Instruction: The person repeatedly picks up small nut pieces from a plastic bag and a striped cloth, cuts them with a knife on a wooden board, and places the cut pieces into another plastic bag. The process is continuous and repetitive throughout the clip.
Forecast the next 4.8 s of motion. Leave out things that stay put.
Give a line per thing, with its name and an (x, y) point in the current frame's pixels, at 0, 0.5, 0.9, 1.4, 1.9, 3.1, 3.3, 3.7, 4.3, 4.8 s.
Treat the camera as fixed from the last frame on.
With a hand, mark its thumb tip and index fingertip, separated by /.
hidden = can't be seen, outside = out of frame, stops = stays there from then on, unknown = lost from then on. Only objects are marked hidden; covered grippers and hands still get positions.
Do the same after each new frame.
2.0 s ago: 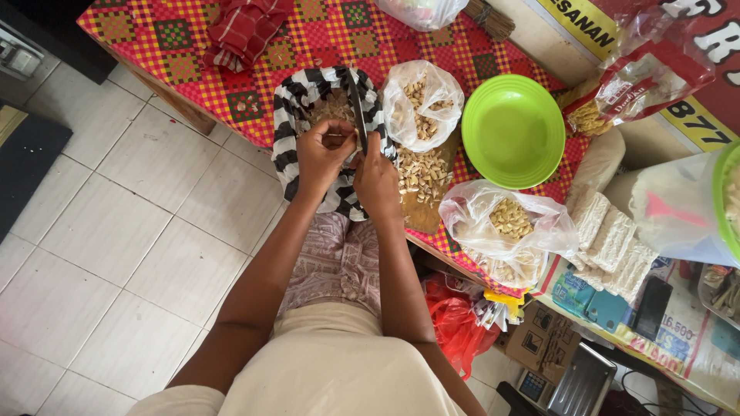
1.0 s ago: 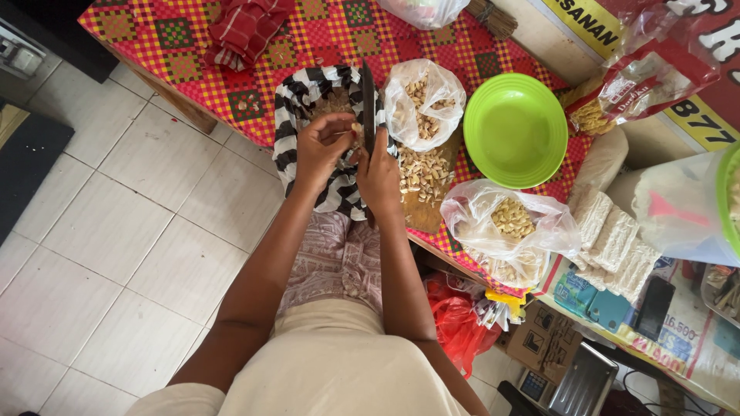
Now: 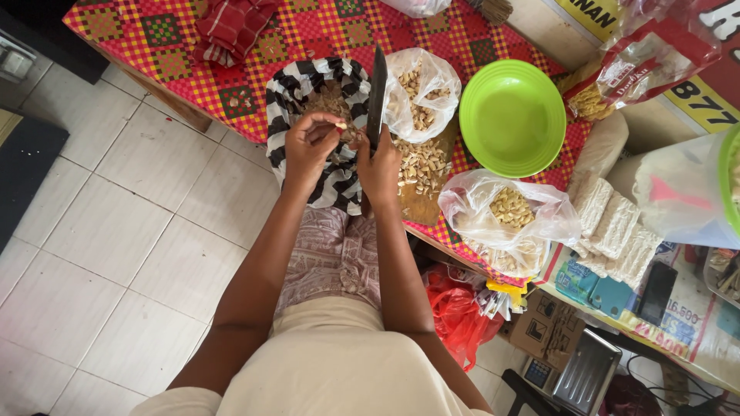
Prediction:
large knife with dark wooden handle: (375, 121) (371, 135) (472, 156) (554, 213) (496, 190) (453, 174) (455, 175) (434, 161) (385, 115) (366, 120)
small pale nut piece: hidden hidden hidden hidden hidden hidden hidden (411, 158) (343, 117) (355, 119)
left hand: (338, 129)/(337, 121) (341, 138)/(338, 122) (413, 163)/(414, 153) (437, 166)/(437, 167) (453, 169)/(452, 170) (438, 174)/(441, 170) (439, 175)/(442, 170) (415, 160)/(418, 153) (339, 122)/(339, 108) (353, 126)/(354, 111)
right hand: (364, 136)/(365, 126) (354, 151)/(372, 133) (454, 165)/(463, 160) (528, 218)/(539, 208) (484, 196)/(489, 180) (443, 183)/(454, 164) (444, 182)/(450, 167) (421, 170)/(424, 159) (380, 125)/(383, 120) (367, 136)/(370, 121)

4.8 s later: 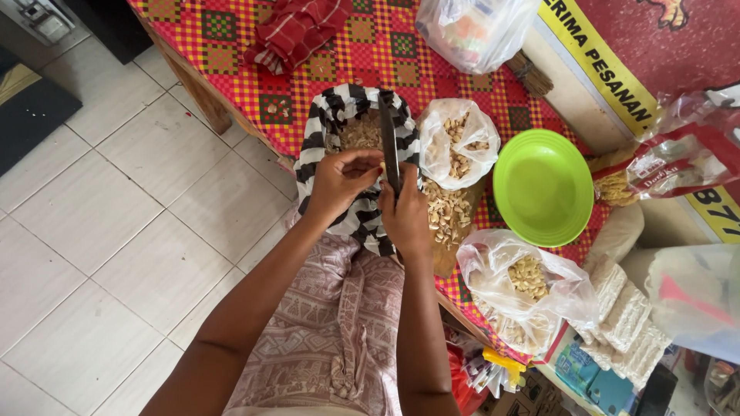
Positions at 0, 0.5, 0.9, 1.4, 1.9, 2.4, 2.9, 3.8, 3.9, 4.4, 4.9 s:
large knife with dark wooden handle: (392, 169) (397, 169) (397, 170) (398, 172) (400, 170) (401, 169) (400, 169) (404, 173) (411, 171) (403, 186) (552, 288)
small pale nut piece: (382, 165) (386, 167) (387, 165) (387, 166) (389, 167) (386, 164) (386, 166) (378, 171) (374, 169) (386, 193) hidden
left hand: (378, 172)/(381, 157) (380, 172)/(383, 160) (381, 169)/(384, 157) (382, 171)/(385, 159) (383, 171)/(386, 159) (385, 171)/(387, 157) (381, 171)/(382, 157) (371, 168)/(377, 161) (369, 167)/(376, 160) (374, 196)/(374, 180) (457, 274)/(464, 256)
right hand: (390, 184)/(396, 171) (390, 184)/(396, 169) (390, 185)/(398, 168) (391, 184)/(396, 170) (394, 183)/(400, 167) (395, 179)/(402, 164) (394, 180)/(396, 172) (395, 186)/(398, 174) (401, 184)/(402, 174) (391, 202)/(396, 187) (533, 289)/(542, 275)

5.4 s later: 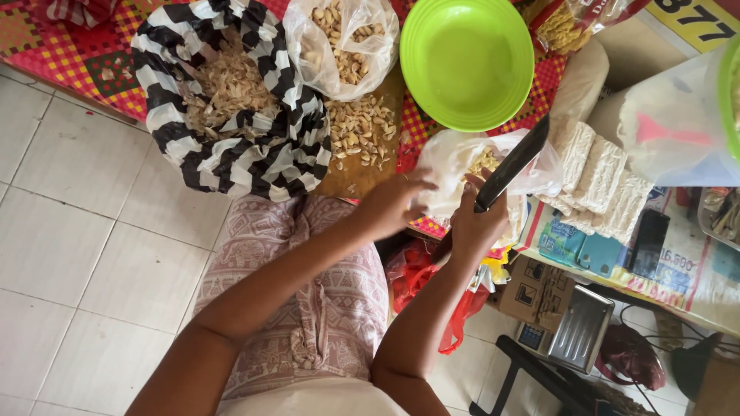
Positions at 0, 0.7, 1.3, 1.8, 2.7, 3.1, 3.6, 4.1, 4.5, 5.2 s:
large knife with dark wooden handle: (491, 191) (486, 186) (446, 162) (447, 163) (424, 145) (453, 156) (500, 169) (472, 159) (425, 144) (397, 133)
left hand: (422, 207)/(433, 194) (409, 140)/(412, 145) (233, 81)/(234, 69) (359, 131)/(359, 133) (371, 134)/(377, 122) (355, 144)/(359, 126) (354, 124)/(361, 124) (352, 125)/(354, 121) (372, 122)/(375, 108) (373, 132)/(377, 117)
right hand: (471, 189)/(485, 171) (463, 194)/(479, 171) (429, 168)/(438, 146) (431, 175)/(443, 152) (406, 155)/(411, 132) (426, 161)/(436, 154) (475, 176)/(486, 161) (449, 170)/(457, 151) (418, 154)/(426, 134) (382, 139)/(388, 127)

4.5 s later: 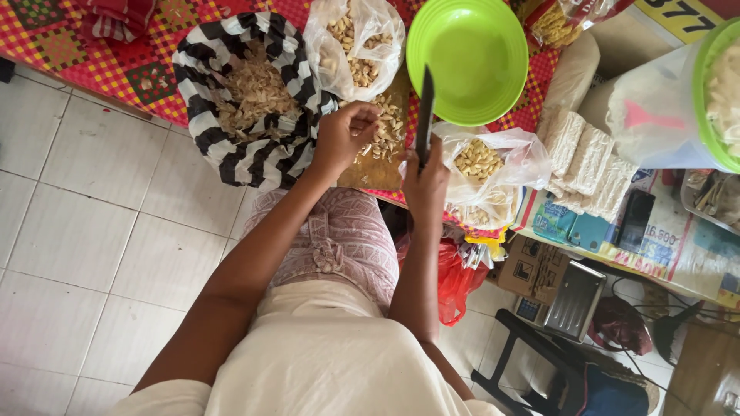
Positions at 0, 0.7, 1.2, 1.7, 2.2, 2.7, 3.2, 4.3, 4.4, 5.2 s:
large knife with dark wooden handle: (422, 143) (399, 135) (396, 124) (349, 91) (325, 91) (449, 132) (492, 150) (352, 109) (333, 102) (315, 85)
small pale nut piece: hidden (383, 129) (366, 127) (305, 98) (290, 108) hidden hidden hidden hidden hidden
left hand: (378, 126)/(381, 115) (379, 135)/(383, 122) (360, 129)/(365, 118) (299, 102)/(308, 93) (287, 115)/(280, 95) (338, 143)/(346, 127) (381, 119)/(381, 119) (336, 109)/(332, 100) (320, 106)/(315, 95) (292, 100)/(286, 103)
right hand: (416, 151)/(422, 135) (387, 141)/(392, 130) (378, 134)/(376, 127) (334, 109)/(329, 104) (308, 106)/(306, 89) (422, 137)/(429, 134) (468, 156)/(475, 147) (351, 122)/(351, 107) (333, 118)/(332, 99) (313, 104)/(322, 71)

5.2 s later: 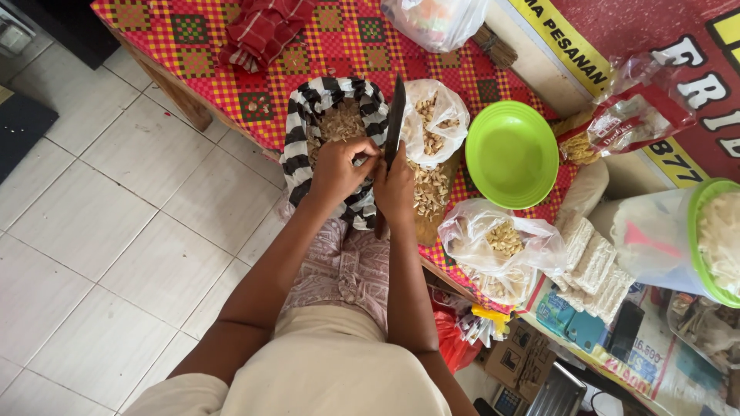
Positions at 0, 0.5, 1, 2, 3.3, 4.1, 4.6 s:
left hand: (378, 155)/(374, 156) (375, 156)/(376, 154) (376, 157)/(377, 148) (365, 150)/(367, 137) (369, 154)/(365, 144) stops
right hand: (384, 162)/(399, 139) (383, 165)/(382, 151) (382, 162)/(383, 149) (384, 163)/(383, 145) (382, 164)/(385, 151) stops

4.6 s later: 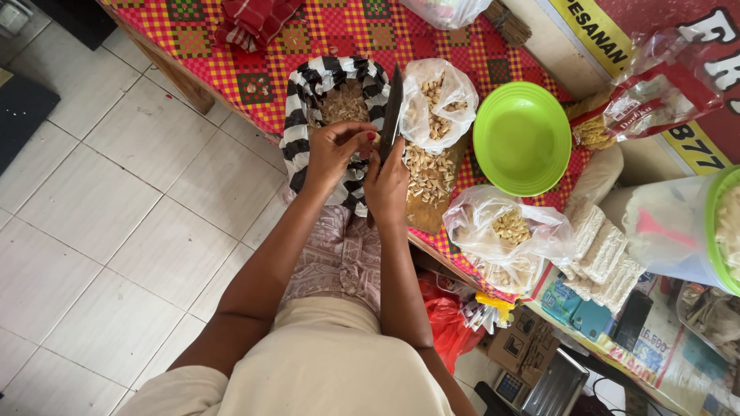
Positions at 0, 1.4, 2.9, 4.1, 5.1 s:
right hand: (378, 153)/(391, 135) (371, 155)/(373, 140) (372, 154)/(381, 136) (375, 154)/(385, 134) (378, 158)/(388, 135)

